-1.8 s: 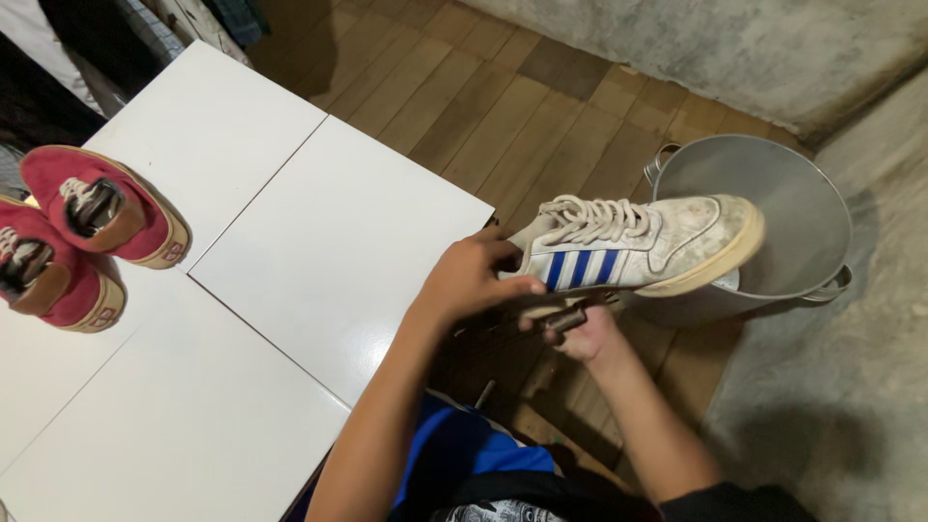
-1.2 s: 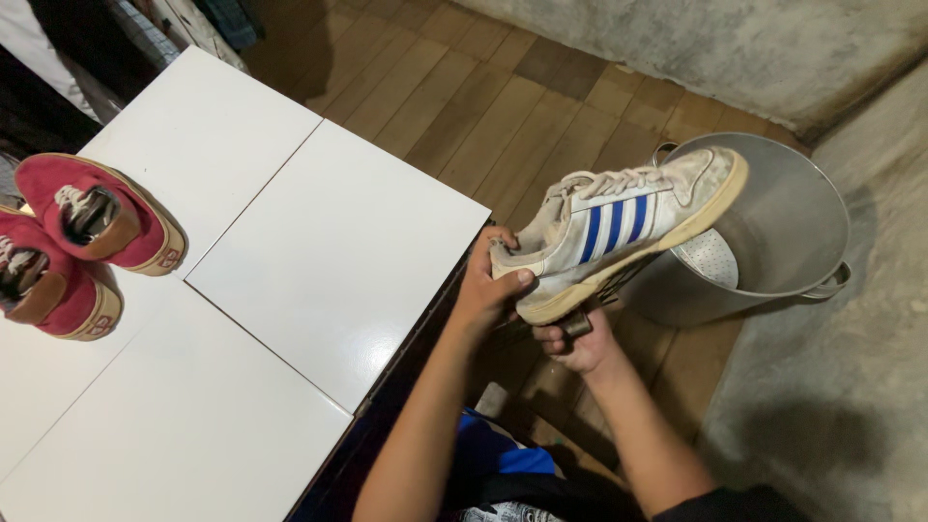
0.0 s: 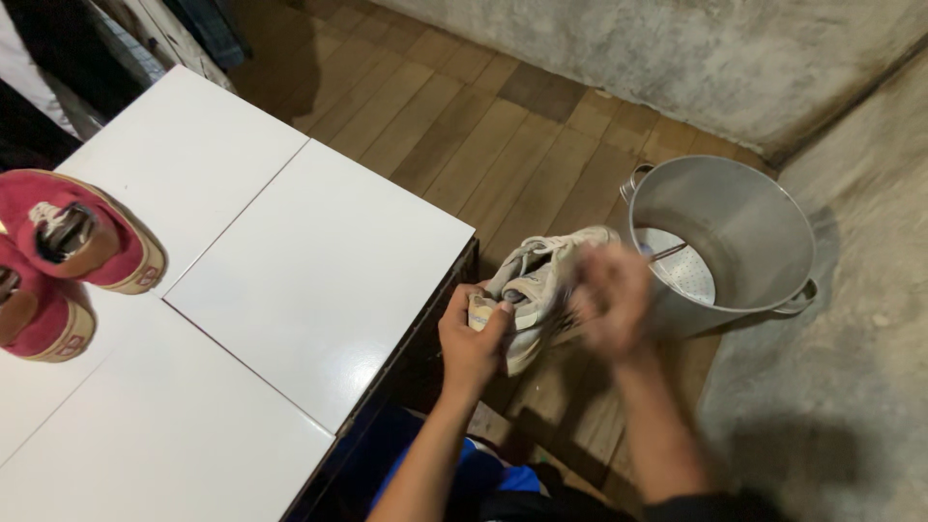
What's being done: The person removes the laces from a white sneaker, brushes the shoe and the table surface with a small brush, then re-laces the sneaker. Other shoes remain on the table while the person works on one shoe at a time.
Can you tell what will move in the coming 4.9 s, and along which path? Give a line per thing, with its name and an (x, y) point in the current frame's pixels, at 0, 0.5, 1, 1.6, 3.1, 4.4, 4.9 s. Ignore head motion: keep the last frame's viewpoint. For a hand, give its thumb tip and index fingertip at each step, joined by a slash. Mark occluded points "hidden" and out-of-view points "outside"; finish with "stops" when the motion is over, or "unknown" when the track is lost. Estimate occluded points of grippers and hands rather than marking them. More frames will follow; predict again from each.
white sneaker with blue stripes: (534, 287) (524, 291) (515, 296) (500, 300) (229, 474) (200, 454) (184, 458)
wooden shoe brush: (577, 287) (629, 214) (553, 213) (619, 267) (388, 282) (362, 266) (362, 266)
white shoelace: (539, 257) (542, 264) (543, 271) (516, 267) (265, 430) (167, 470) (153, 469)
left hand: (503, 305)/(490, 306) (494, 350)/(466, 334) (503, 365)/(472, 353) (462, 337)/(454, 333) outside/(103, 520) (70, 482)/(43, 467) (75, 468)/(79, 490)
right hand: (580, 285)/(595, 252) (625, 216)/(626, 185) (542, 226)/(540, 191) (618, 266)/(621, 228) (372, 278)/(374, 233) (161, 367)/(125, 364) (187, 380)/(183, 373)

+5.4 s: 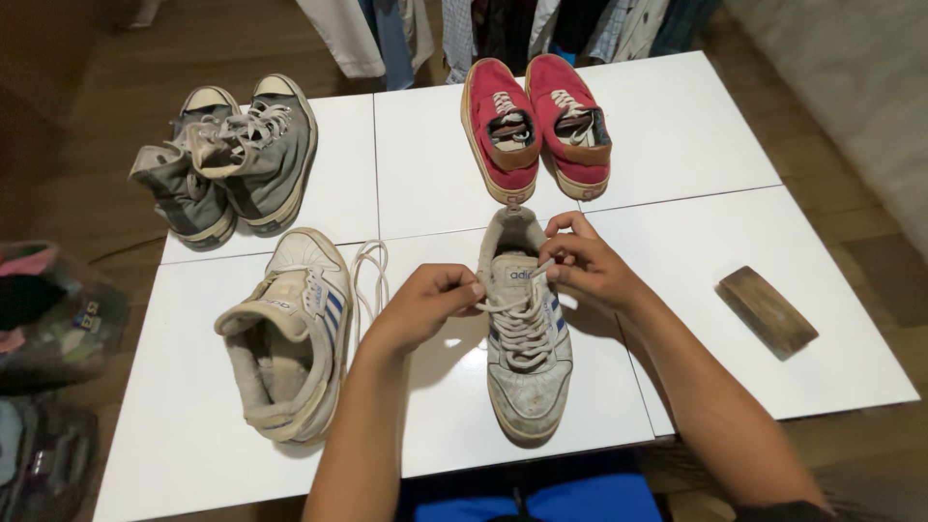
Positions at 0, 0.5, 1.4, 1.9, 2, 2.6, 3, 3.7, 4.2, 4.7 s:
white sneaker with blue stripes: (523, 326) (507, 319) (514, 325) (516, 333) (513, 334) (516, 319) (517, 316) (517, 294) (504, 300) (510, 297)
white shoelace: (522, 319) (513, 312) (514, 319) (512, 329) (511, 333) (499, 319) (497, 291) (506, 307) (498, 318) (502, 340)
left hand: (480, 288)/(480, 301) (462, 276)/(466, 285) (473, 276)/(471, 285) (478, 274)/(482, 288) (483, 273)/(483, 290) (473, 298)/(467, 314) (489, 286)/(481, 297) (498, 328)/(493, 337) (492, 295)/(491, 308) (473, 352)/(462, 370)
right hand: (549, 272)/(545, 265) (539, 261)/(534, 259) (527, 256)/(529, 235) (503, 284)/(513, 275) (492, 296)/(508, 287) (496, 291)/(506, 280) (496, 298)/(500, 284) (507, 282)/(514, 275) (500, 298)/(505, 287) (501, 287)/(508, 279)

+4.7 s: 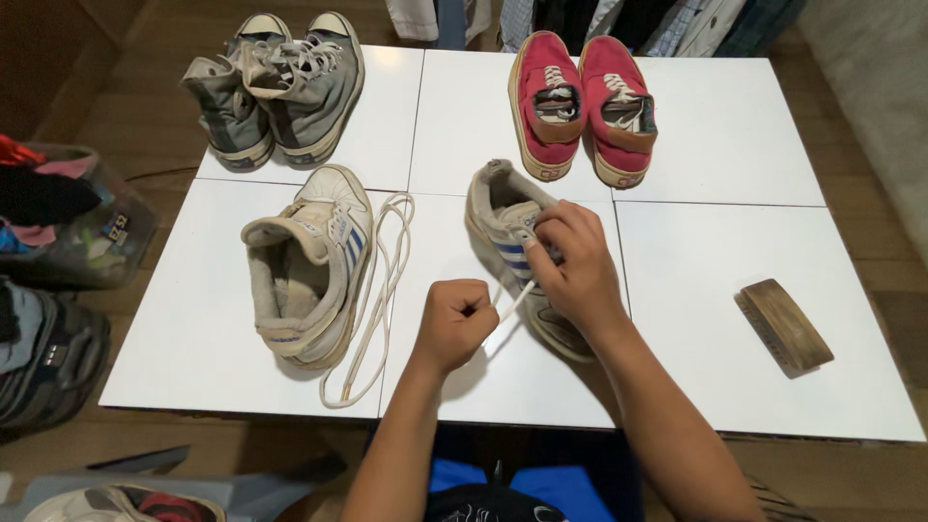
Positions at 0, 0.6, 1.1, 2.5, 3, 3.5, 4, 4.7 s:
white sneaker with blue stripes: (534, 261) (550, 265) (554, 272) (554, 273) (554, 276) (549, 279) (542, 278) (539, 280)
white shoelace: (519, 300) (554, 269) (555, 265) (558, 263) (556, 266) (552, 266) (550, 262) (556, 259)
left hand: (489, 306)/(475, 321) (450, 289)/(421, 287) (538, 204)/(559, 185) (515, 182)/(515, 165) (568, 232)/(574, 218) (559, 222)/(567, 217) (543, 217)/(558, 213) (545, 215)/(559, 213)
right hand: (528, 245)/(535, 239) (612, 213)/(595, 202) (573, 220)/(573, 219) (587, 215)/(586, 232) (586, 220)/(578, 227) (574, 216)/(571, 229) (594, 203)/(578, 234) (618, 189)/(586, 220)

